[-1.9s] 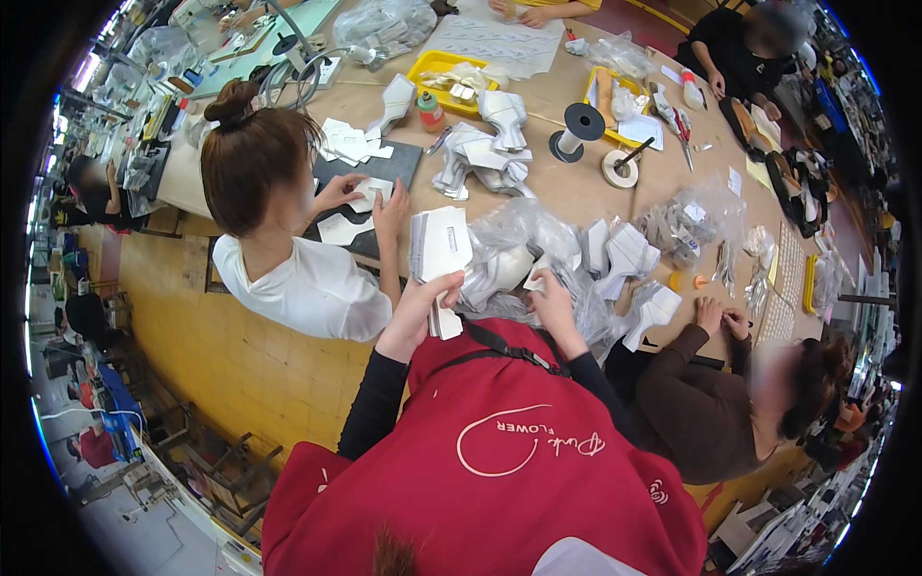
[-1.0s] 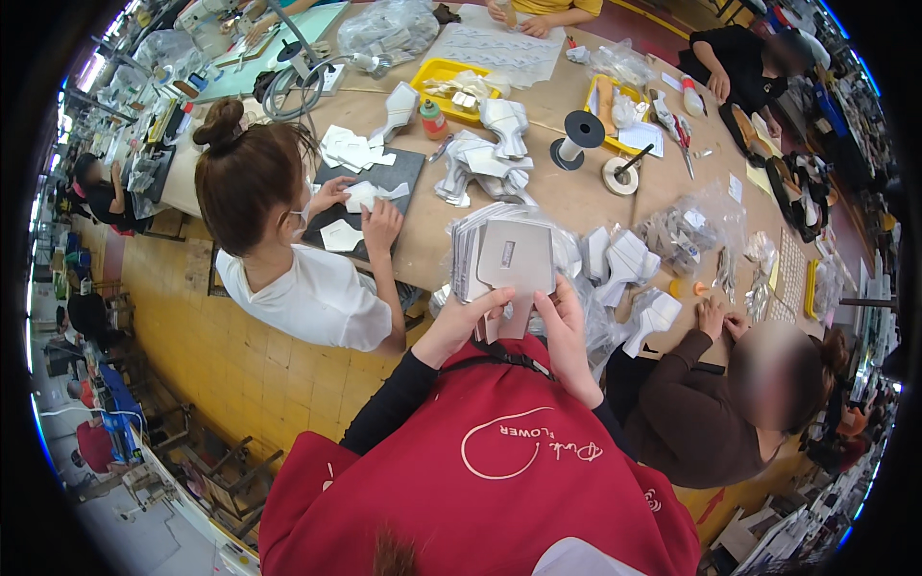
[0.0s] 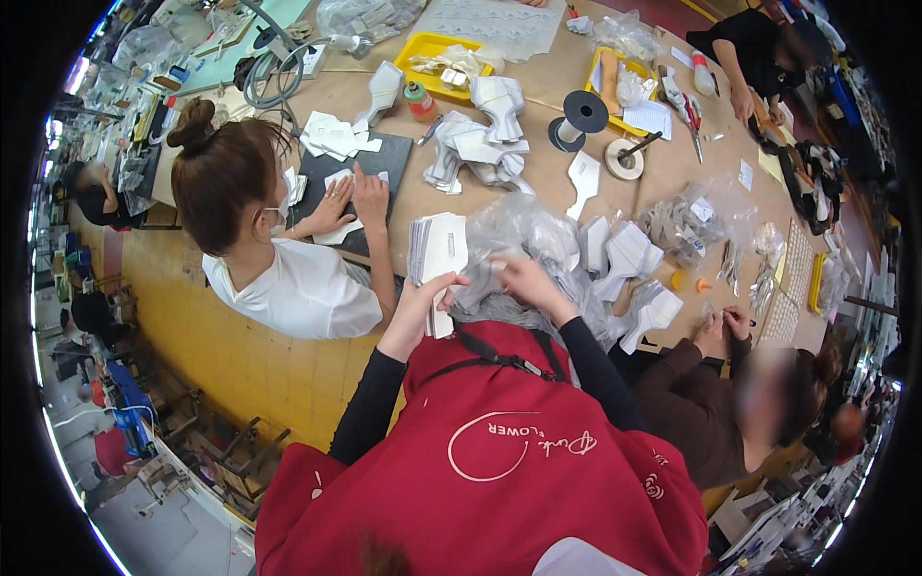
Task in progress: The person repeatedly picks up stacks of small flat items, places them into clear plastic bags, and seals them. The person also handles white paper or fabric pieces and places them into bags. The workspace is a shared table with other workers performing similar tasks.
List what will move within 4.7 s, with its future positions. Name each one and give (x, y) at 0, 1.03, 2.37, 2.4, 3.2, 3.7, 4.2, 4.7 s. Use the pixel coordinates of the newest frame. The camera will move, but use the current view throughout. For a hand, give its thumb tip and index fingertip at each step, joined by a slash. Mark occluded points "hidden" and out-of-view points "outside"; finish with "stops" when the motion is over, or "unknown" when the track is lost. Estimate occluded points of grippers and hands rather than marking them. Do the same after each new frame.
thick stack of white cut pieces: (438, 259) (430, 255) (388, 253) (383, 254) (391, 258) (468, 250) (444, 229) (457, 237)
small bundle of white cut pieces: hidden (523, 271) (503, 271) (503, 270) (528, 275) (515, 289) (513, 305) (499, 323)
left hand: (452, 275)/(454, 262) (446, 271)/(449, 258) (408, 266)/(413, 255) (405, 266)/(409, 255) (419, 284)/(414, 275) (488, 288)/(482, 272) (470, 270)/(480, 256) (469, 273)/(484, 268)
right hand: (505, 268)/(498, 255) (511, 301)/(517, 295) (507, 272)/(532, 251) (499, 272)/(530, 252) (533, 292)/(520, 283) (527, 300)/(523, 292) (532, 316)/(533, 294) (498, 343)/(511, 307)

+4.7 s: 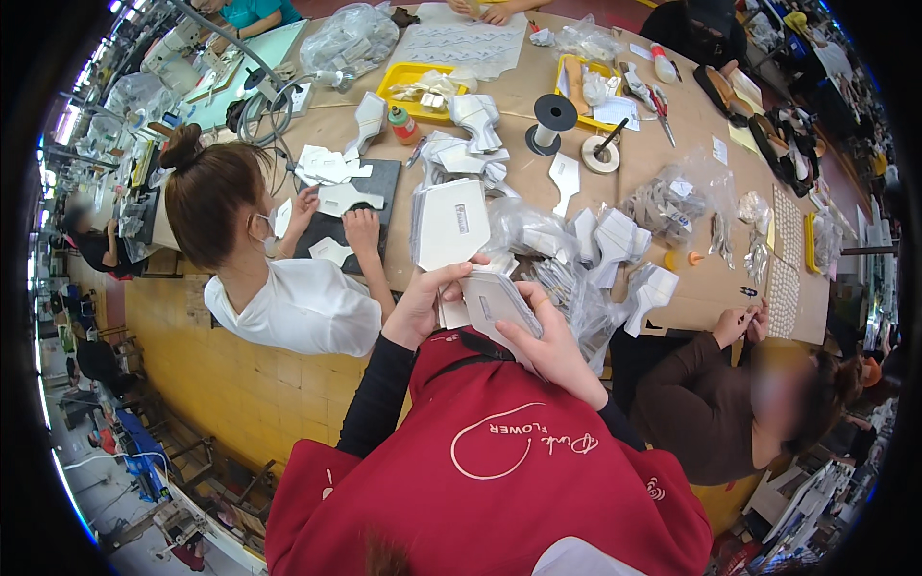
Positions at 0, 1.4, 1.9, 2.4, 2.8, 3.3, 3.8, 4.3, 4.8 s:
thick stack of white cut pieces: (451, 233) (459, 261) (395, 215) (397, 230) (415, 249) (424, 234) (396, 191) (454, 187) (437, 189)
small bundle of white cut pieces: (500, 308) (569, 180) stops
thin bundle of white cut pieces: hidden hidden hidden (498, 277) (539, 260) (544, 264) (499, 232) (513, 258) (501, 258)
left hand: (466, 264)/(479, 261) (460, 260)/(468, 268) (395, 214)/(411, 217) (400, 234)/(411, 235) (416, 248)/(428, 250) (439, 259)/(438, 256) (429, 219)/(427, 239) (472, 233)/(469, 220) (469, 237)/(461, 209)
right hand: (501, 324)/(509, 291) (507, 289)/(500, 283) (475, 291)/(466, 281) (493, 278)/(492, 265) (529, 254)/(526, 253) (598, 258)/(591, 250) (540, 261)/(537, 235) (531, 271)/(544, 234) (525, 273)/(521, 249)

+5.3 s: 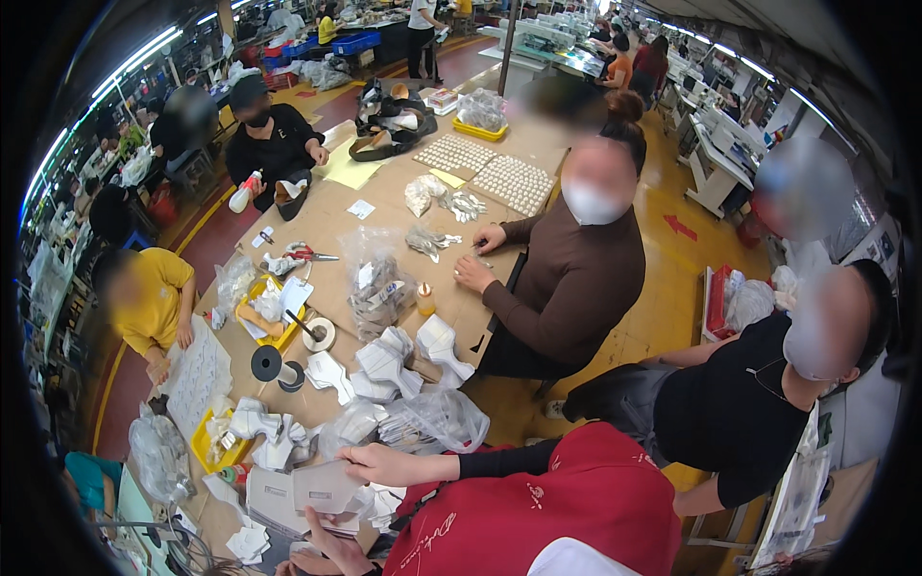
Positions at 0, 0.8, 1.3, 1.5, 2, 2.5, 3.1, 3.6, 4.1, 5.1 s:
thick stack of white cut pieces: (274, 500) (357, 501) (349, 512) (351, 513) (354, 516) (350, 516) (354, 508) (362, 513) (346, 505) (325, 538)
thin bundle of white cut pieces: (327, 485) (299, 484) (299, 499) (300, 499) (302, 501) (301, 490) (301, 476) (305, 481) (298, 450) (318, 379)
left hand: (307, 508)/(303, 498) (403, 504)/(342, 469) (396, 508)/(344, 482) (392, 505)/(346, 483) (382, 508)/(348, 491) (383, 513)/(357, 494) (401, 529)/(380, 493) (404, 537)/(376, 497) (393, 532)/(362, 494) (364, 530)/(346, 514)
right hand: (347, 469)/(337, 458) (327, 469)/(315, 456) (328, 481)/(308, 465) (331, 483)/(311, 467) (333, 482)/(313, 468) (329, 473)/(311, 459) (327, 462)/(311, 448) (331, 468)/(313, 453) (334, 441)/(318, 426) (339, 372)/(338, 365)

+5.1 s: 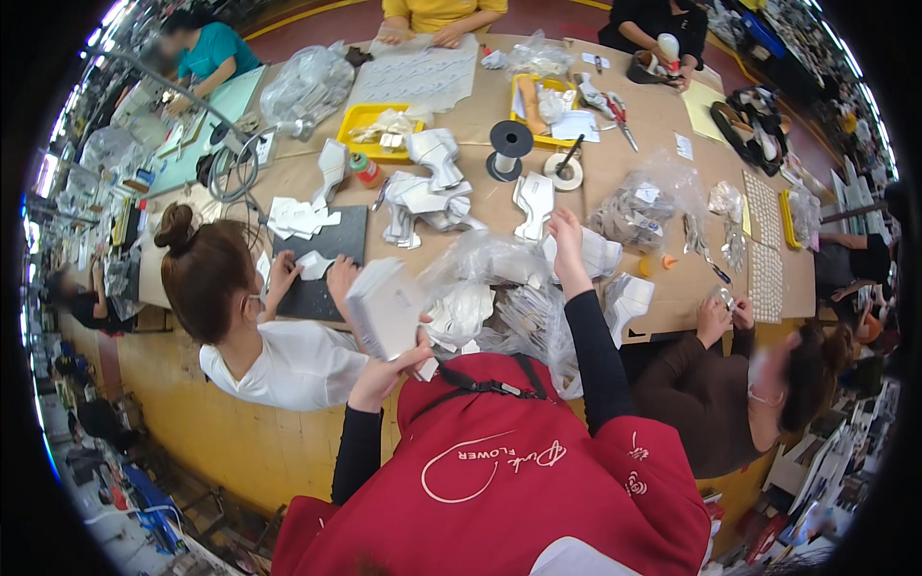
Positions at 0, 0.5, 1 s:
thick stack of white cut pieces: (386, 314) (457, 307) (376, 288)
left hand: (428, 351)/(427, 318) (453, 341)/(461, 326) (405, 321)/(403, 293)
right hand: (551, 218)/(553, 210) (475, 299)/(462, 287) (477, 321)/(481, 330)

